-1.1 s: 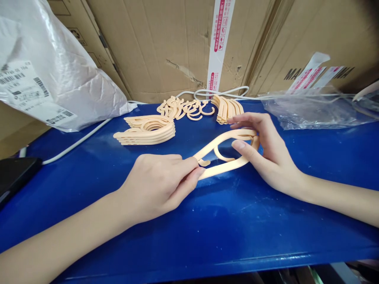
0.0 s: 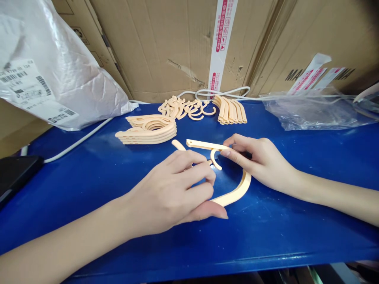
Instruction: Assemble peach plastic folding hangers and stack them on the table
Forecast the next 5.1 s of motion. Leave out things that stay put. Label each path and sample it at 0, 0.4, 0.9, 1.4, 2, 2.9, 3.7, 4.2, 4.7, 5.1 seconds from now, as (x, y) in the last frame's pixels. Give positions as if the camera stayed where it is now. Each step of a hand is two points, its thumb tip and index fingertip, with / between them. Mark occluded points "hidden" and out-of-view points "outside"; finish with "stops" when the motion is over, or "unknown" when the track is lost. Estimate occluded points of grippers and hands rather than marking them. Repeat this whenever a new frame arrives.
peach folding hanger body with hook: (228, 174) (227, 173) (225, 171) (227, 165) (225, 168) (223, 167) (221, 169) (221, 170) (218, 171) (224, 170)
small peach notched hanger extension arm: (191, 155) (206, 159) (207, 159) (203, 163) (200, 178) (192, 164) hidden hidden (196, 160) (196, 160)
left hand: (227, 215)/(200, 201) (224, 206)/(205, 192) (212, 188)/(213, 187) (207, 186)/(218, 191) (213, 185)/(227, 177) (211, 199)/(229, 203) (208, 185)/(216, 183) (208, 187)/(215, 181) (204, 191)/(210, 189) (199, 195)/(206, 193)
right hand: (221, 151)/(224, 154) (226, 150)/(225, 150) (225, 155)/(227, 152) (227, 147)/(228, 146) (226, 152)/(223, 148) (224, 154)/(222, 150) (222, 161)/(216, 161) (221, 162)/(222, 164) (224, 163)/(222, 167) (232, 161)/(215, 140)

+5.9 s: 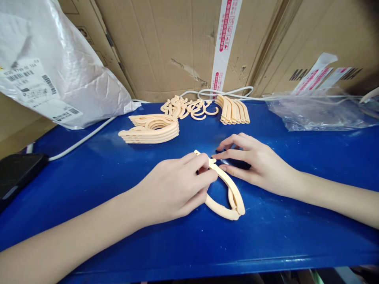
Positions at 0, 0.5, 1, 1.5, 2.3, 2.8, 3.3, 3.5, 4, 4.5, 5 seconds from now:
peach folding hanger body with hook: (221, 189) (212, 183) (212, 186) (210, 191) (207, 189) (208, 188) (209, 186) (210, 186) (203, 181) stops
small peach notched hanger extension arm: (203, 160) (199, 160) (200, 161) (201, 165) (208, 163) (214, 154) (213, 152) (215, 151) (232, 141) (238, 142) (240, 144)
left hand: (207, 183)/(210, 182) (199, 174)/(207, 175) (199, 176)/(210, 177) (205, 174)/(213, 178) (199, 175)/(213, 181) (198, 175)/(213, 180) (197, 174)/(211, 181) (196, 174)/(212, 182) (193, 173)/(210, 180) stops
right hand: (222, 167)/(213, 160) (223, 168)/(209, 159) (223, 168)/(216, 165) (223, 170)/(219, 167) (224, 163)/(220, 163) (228, 152)/(226, 153) (230, 150)/(229, 150) (233, 145)/(231, 147) (249, 124)/(247, 127) (250, 122)/(248, 125) (247, 121)/(243, 125)

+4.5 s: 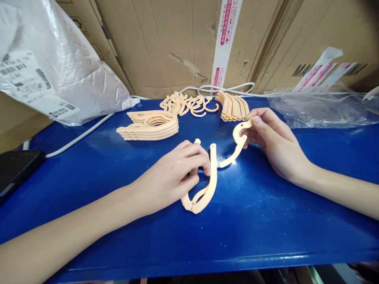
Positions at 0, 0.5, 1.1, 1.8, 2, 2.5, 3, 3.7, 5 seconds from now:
peach folding hanger body with hook: (201, 179) (201, 180) (202, 179) (202, 178) (202, 178) (202, 176) (201, 176) (200, 174) (196, 165)
small peach notched hanger extension arm: (239, 139) (241, 141) (232, 144) (227, 150) (226, 151) (234, 144) (237, 142) (238, 157) (240, 150)
left hand: (194, 168)/(209, 178) (192, 171)/(210, 180) (189, 170)/(209, 181) (191, 169)/(215, 181) (192, 169)/(216, 182) (197, 161)/(217, 155) (196, 164)/(216, 160) (198, 162)/(207, 156) (213, 186)/(206, 181)
right hand: (252, 117)/(250, 121) (248, 117)/(244, 121) (245, 124)/(249, 124) (236, 136)/(227, 137) (233, 144)/(225, 138) (241, 132)/(240, 128) (240, 125)/(235, 130) (222, 161)/(222, 154) (239, 150)/(237, 159)

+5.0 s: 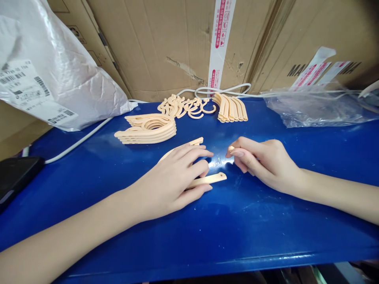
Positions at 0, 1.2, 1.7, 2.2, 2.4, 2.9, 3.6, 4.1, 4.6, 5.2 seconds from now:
small peach notched hanger extension arm: (235, 151) (233, 163) (234, 164) (233, 164) (233, 165) (232, 165) stops
left hand: (210, 188)/(202, 183) (207, 173)/(196, 179) (209, 175)/(200, 181) (209, 177)/(200, 183) (209, 178)/(202, 182) (210, 176)/(200, 181) (208, 177)/(204, 182) stops
right hand: (233, 152)/(233, 161) (224, 171)/(223, 165) (224, 170)/(224, 165) (223, 172)/(224, 167) (223, 174)/(228, 169) (223, 174)/(233, 170) (223, 173)/(232, 171) stops

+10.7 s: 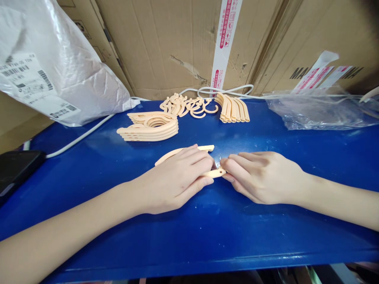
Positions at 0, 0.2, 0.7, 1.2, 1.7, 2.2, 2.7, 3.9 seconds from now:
peach folding hanger body with hook: (194, 166) (194, 166) (195, 166) (192, 172) (191, 165) (190, 162) (192, 169) (192, 173)
small peach notched hanger extension arm: (229, 172) (230, 173) (233, 177) (244, 190) (231, 158) (230, 153) (217, 162) (221, 173)
left hand: (212, 179)/(209, 184) (213, 180)/(210, 184) (212, 184)/(201, 184) (189, 158)/(200, 157) (189, 157)/(197, 154) (188, 154)/(195, 158) (188, 158)/(200, 159) (190, 160)/(203, 152)
right hand: (226, 175)/(233, 176) (227, 176)/(233, 176) (227, 179)/(234, 180) (244, 188)/(234, 192) (232, 168)/(217, 172) (233, 160)/(217, 165) (229, 172)/(223, 175) (229, 190)/(226, 187)

